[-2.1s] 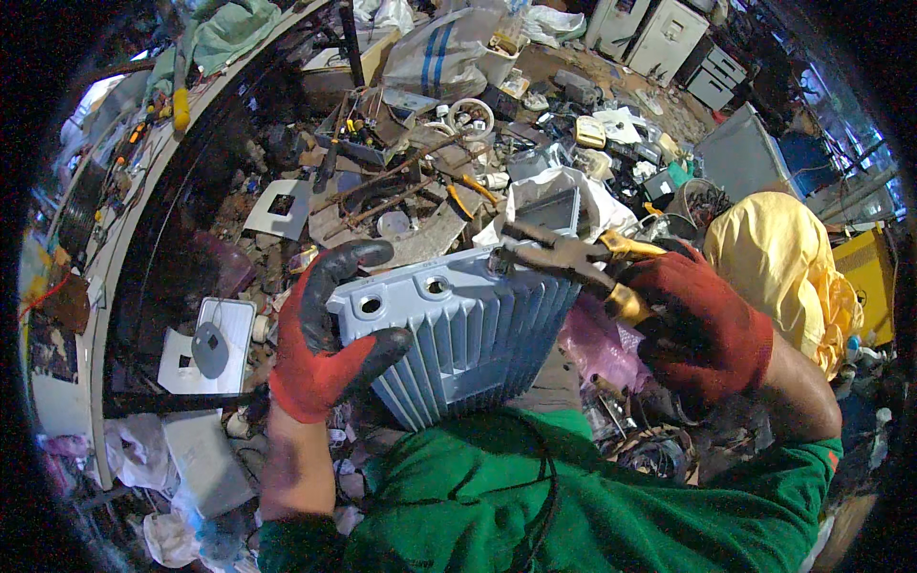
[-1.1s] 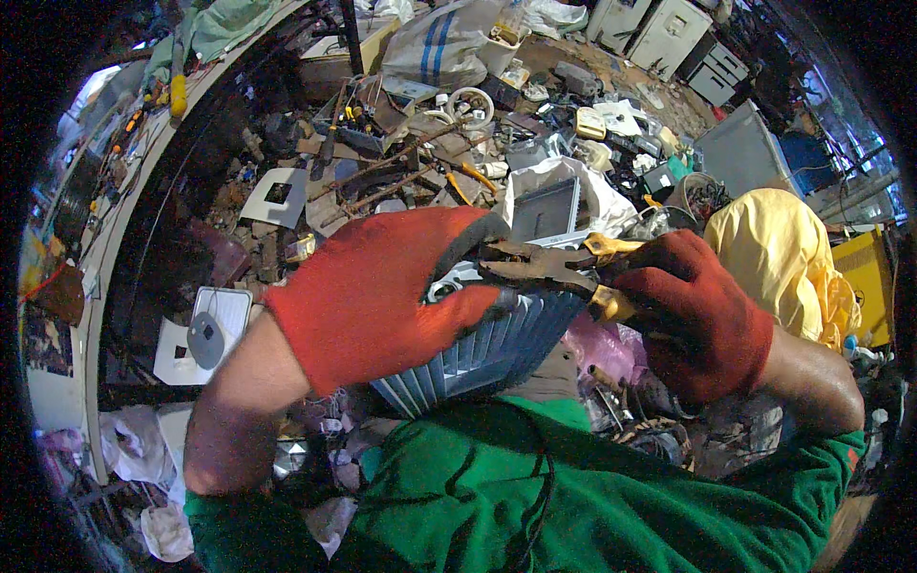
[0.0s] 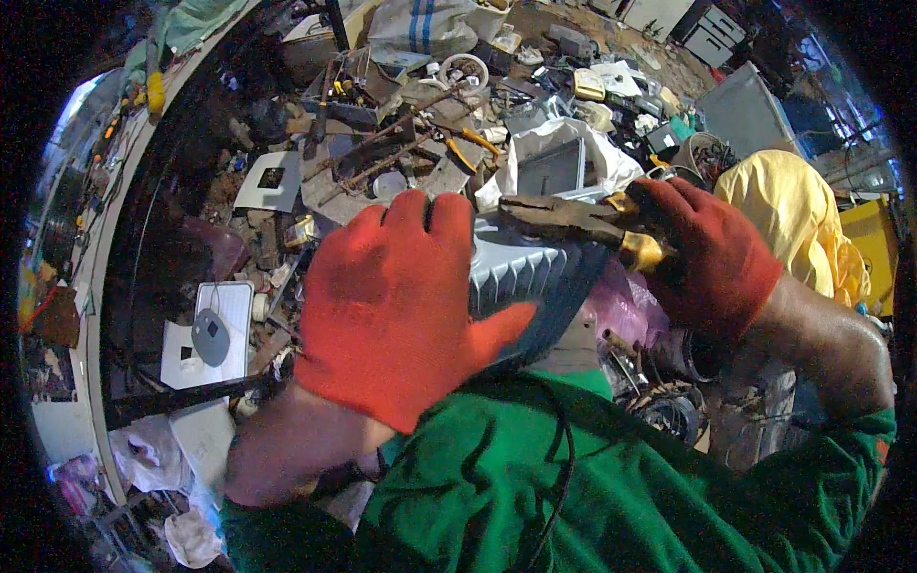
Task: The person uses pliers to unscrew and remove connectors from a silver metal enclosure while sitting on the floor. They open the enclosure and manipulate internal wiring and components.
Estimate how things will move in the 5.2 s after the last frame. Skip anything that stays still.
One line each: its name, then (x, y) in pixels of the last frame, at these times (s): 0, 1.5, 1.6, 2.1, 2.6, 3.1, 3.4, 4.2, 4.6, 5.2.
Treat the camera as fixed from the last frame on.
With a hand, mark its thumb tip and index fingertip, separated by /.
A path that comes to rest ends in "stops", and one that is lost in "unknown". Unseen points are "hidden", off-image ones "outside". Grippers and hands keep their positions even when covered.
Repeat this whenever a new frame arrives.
silver finned metal enclosure: (513, 286) (511, 243) (514, 246) (554, 308) (531, 326) (530, 323) (530, 323) (524, 306) (515, 304) (542, 292)
yellow-handled pliers: (602, 226) (608, 183) (610, 191) (616, 247) (616, 250) (621, 248) (619, 245) (623, 236) (624, 234) (641, 213)
left hand: (497, 317)/(447, 214) (513, 310)/(452, 189) (511, 308)/(451, 188) (542, 299)/(538, 183) (503, 271)/(506, 216) (506, 265)/(509, 201) (508, 267)/(510, 205) (532, 326)/(516, 197) (518, 343)/(457, 233) (532, 358)/(473, 243)
right hand: (639, 265)/(640, 195) (659, 201)/(621, 135) (665, 207)/(627, 138) (676, 293)/(663, 209) (686, 325)/(680, 286) (701, 286)/(679, 243) (666, 290)/(679, 211) (656, 278)/(660, 220) (677, 271)/(668, 204) (687, 241)/(665, 170)

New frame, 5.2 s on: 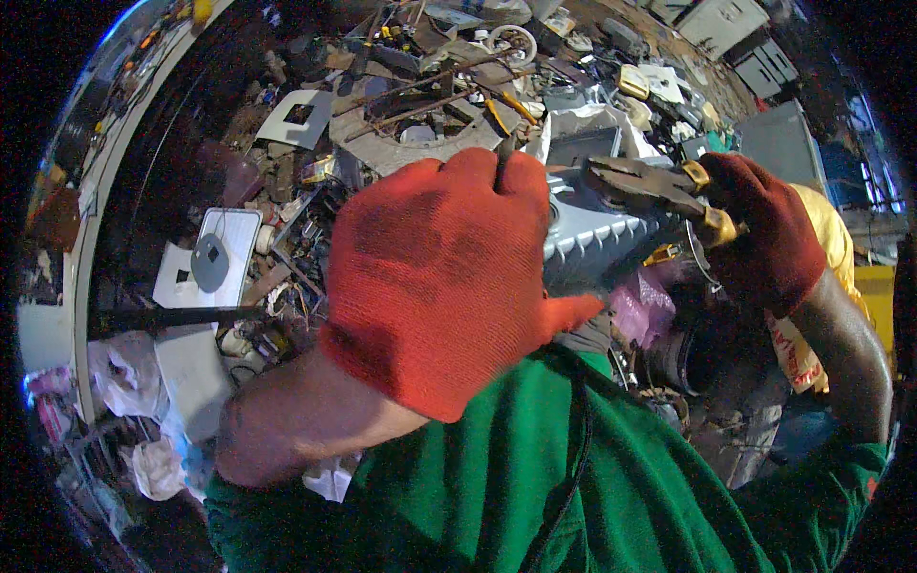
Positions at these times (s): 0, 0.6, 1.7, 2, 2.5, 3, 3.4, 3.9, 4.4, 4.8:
silver finned metal enclosure: (573, 241) (570, 267) (539, 272) (561, 264) (580, 250) (575, 224) (553, 244) (521, 226) (519, 199) (605, 214)
yellow-handled pliers: (673, 196) (678, 193) (635, 180) (643, 213) (655, 266) (607, 281) (606, 281) (612, 275) (621, 271) (637, 263)
left hand: (550, 310)/(512, 176) (540, 362)/(498, 196) (516, 328)/(460, 204) (539, 309)/(511, 199) (532, 271)/(550, 188) (525, 202)/(554, 157) (525, 241)/(536, 194) (453, 214)/(457, 166) (507, 159)/(448, 48) (626, 248)/(595, 159)
right hand: (713, 234)/(704, 160) (719, 209)/(699, 129) (691, 172)/(648, 90) (697, 234)/(684, 151) (643, 323)/(639, 295) (602, 327)/(602, 285) (607, 331)/(596, 296) (614, 328)/(598, 298) (611, 325)/(598, 285) (616, 310)/(612, 284)

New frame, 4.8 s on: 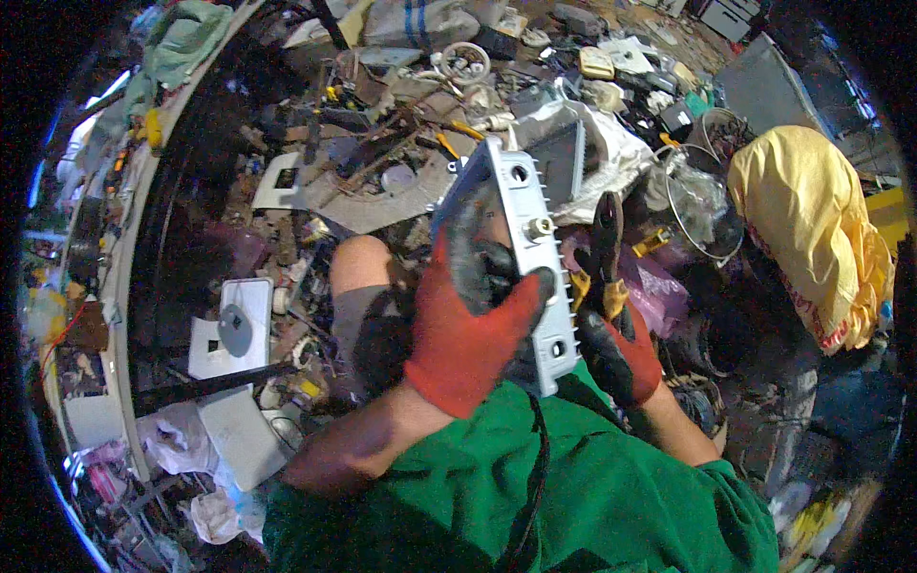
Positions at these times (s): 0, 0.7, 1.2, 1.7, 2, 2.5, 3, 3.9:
silver finned metal enclosure: (513, 251) (520, 273) (507, 251) (507, 264) (506, 266) (513, 286) (511, 283) (507, 280)
yellow-handled pliers: (605, 269) (627, 285) (613, 258) (605, 284) (644, 264) (653, 289) (652, 298) (642, 293)
left hand: (543, 280)/(493, 196) (571, 390)/(575, 305) (557, 376)/(524, 278) (562, 389)/(540, 291) (571, 392)/(544, 292) (587, 385)/(585, 322) (583, 387)/(582, 331) (551, 312)/(556, 263)
right hand: (587, 325)/(584, 296) (606, 320)/(600, 304) (599, 303)/(598, 264) (601, 329)/(612, 276) (611, 321)/(619, 273) (641, 326)/(636, 308) (635, 338)/(633, 323) (626, 330)/(622, 317)

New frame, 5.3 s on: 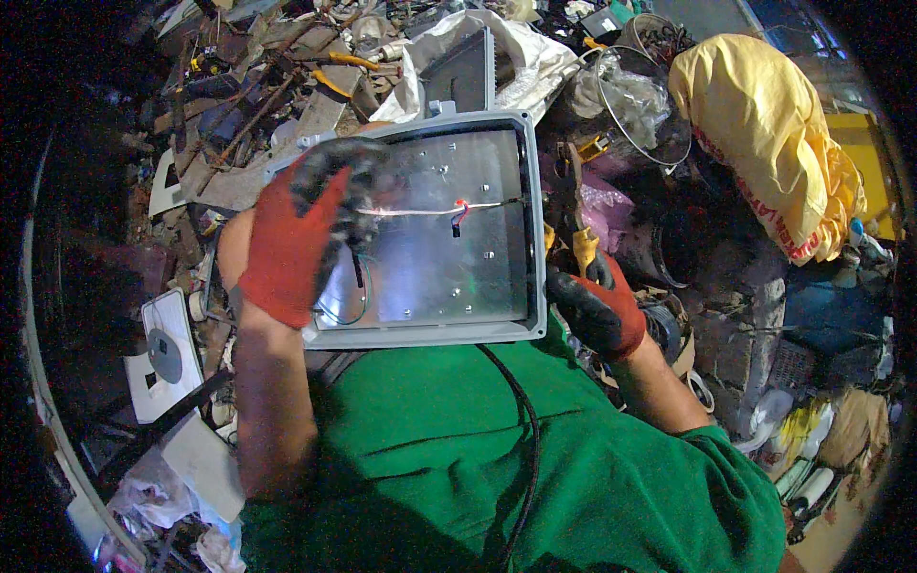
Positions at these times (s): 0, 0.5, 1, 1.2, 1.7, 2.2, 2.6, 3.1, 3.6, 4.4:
silver finned metal enclosure: (423, 232) (402, 231) (404, 234) (385, 231) (293, 265) (337, 216) (400, 215) (388, 221) (414, 262) (424, 280)
yellow-handled pliers: (570, 226) (572, 227) (586, 227) (604, 206) (575, 156) (452, 185) (514, 204) (489, 190) (514, 218) (521, 227)
left hand: (343, 170)/(350, 152) (463, 251)/(444, 200) (529, 374)/(510, 279) (530, 361)/(507, 260) (385, 452)/(304, 416) (422, 382)/(354, 342) (465, 381)/(428, 336) (349, 82)/(365, 44) (423, 121)/(439, 80) (429, 102)/(436, 65)
right hand: (559, 278)/(553, 252) (557, 275)/(554, 258) (572, 277)/(569, 245) (588, 286)/(581, 237) (619, 292)/(624, 176) (545, 320)/(536, 197) (565, 345)/(572, 224) (567, 346)/(564, 220) (581, 356)/(580, 241) (582, 359)/(583, 245)

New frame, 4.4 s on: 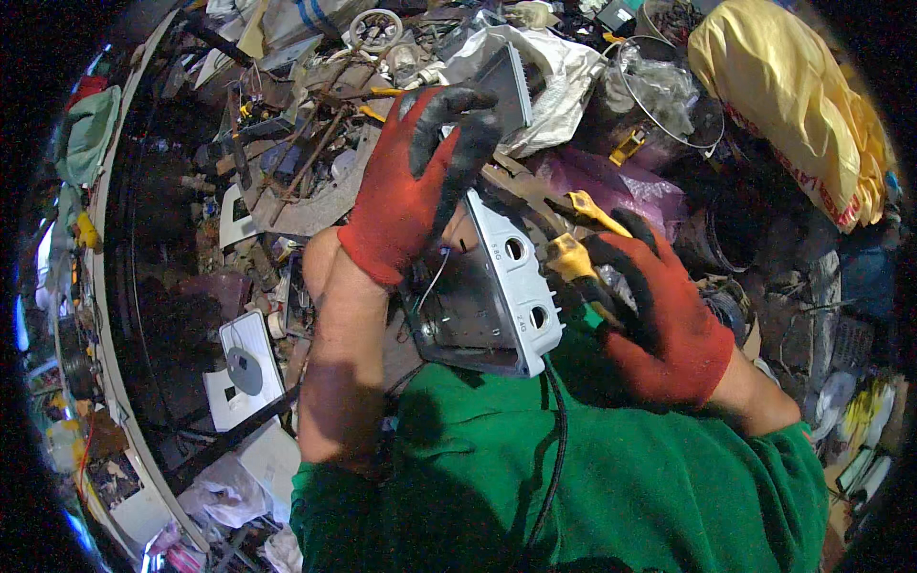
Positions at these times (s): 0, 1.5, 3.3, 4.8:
silver finned metal enclosure: (480, 279) (490, 247) (458, 270) (409, 259)
yellow-handled pliers: (556, 226) (597, 196) (494, 151) (524, 235)
left hand: (460, 131)/(461, 96) (490, 91)/(472, 91) (435, 147)/(449, 128) (370, 189)/(418, 153)
right hand: (625, 339)/(611, 235) (596, 244)/(608, 179) (522, 115)/(450, 63) (542, 294)/(526, 242)

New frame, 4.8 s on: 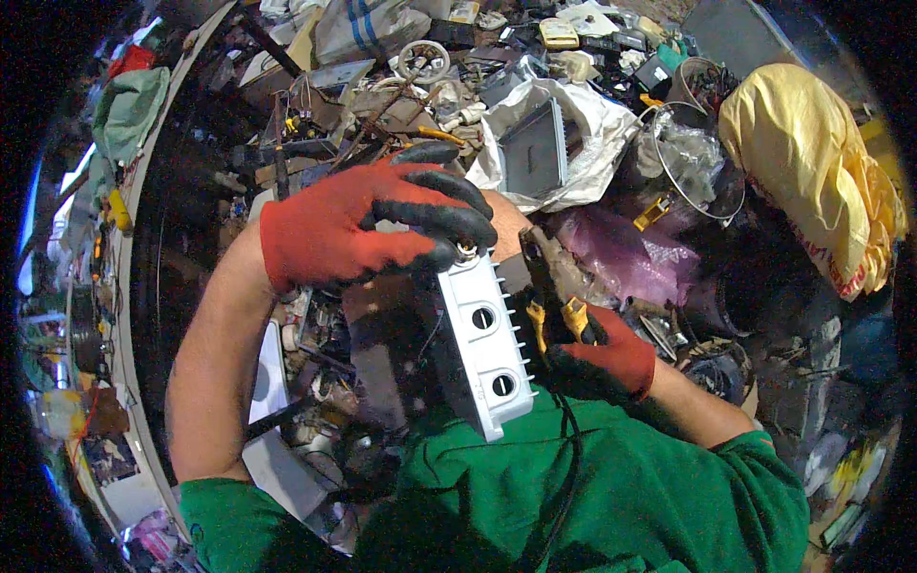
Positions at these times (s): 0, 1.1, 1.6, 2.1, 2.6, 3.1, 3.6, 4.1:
silver finned metal enclosure: (461, 322) (482, 308) (494, 309) (510, 307) (533, 314) (540, 319) (532, 321) (540, 326)
yellow-handled pliers: (550, 297) (612, 290) (616, 299) (598, 316) (596, 331) (597, 325) (597, 324) (610, 323)
left hand: (435, 255)/(478, 227) (489, 231)/(497, 177) (487, 236)/(493, 177) (480, 261)/(466, 197) (500, 291)/(484, 226) (512, 294)/(504, 223) (513, 269)/(517, 231) (540, 283)/(509, 236)
right hand: (560, 353)/(551, 302) (625, 347)/(618, 290) (635, 373)/(638, 310) (617, 402)/(626, 335) (617, 437)/(618, 358) (620, 399)/(631, 336) (607, 398)/(629, 332) (598, 371)/(628, 316)

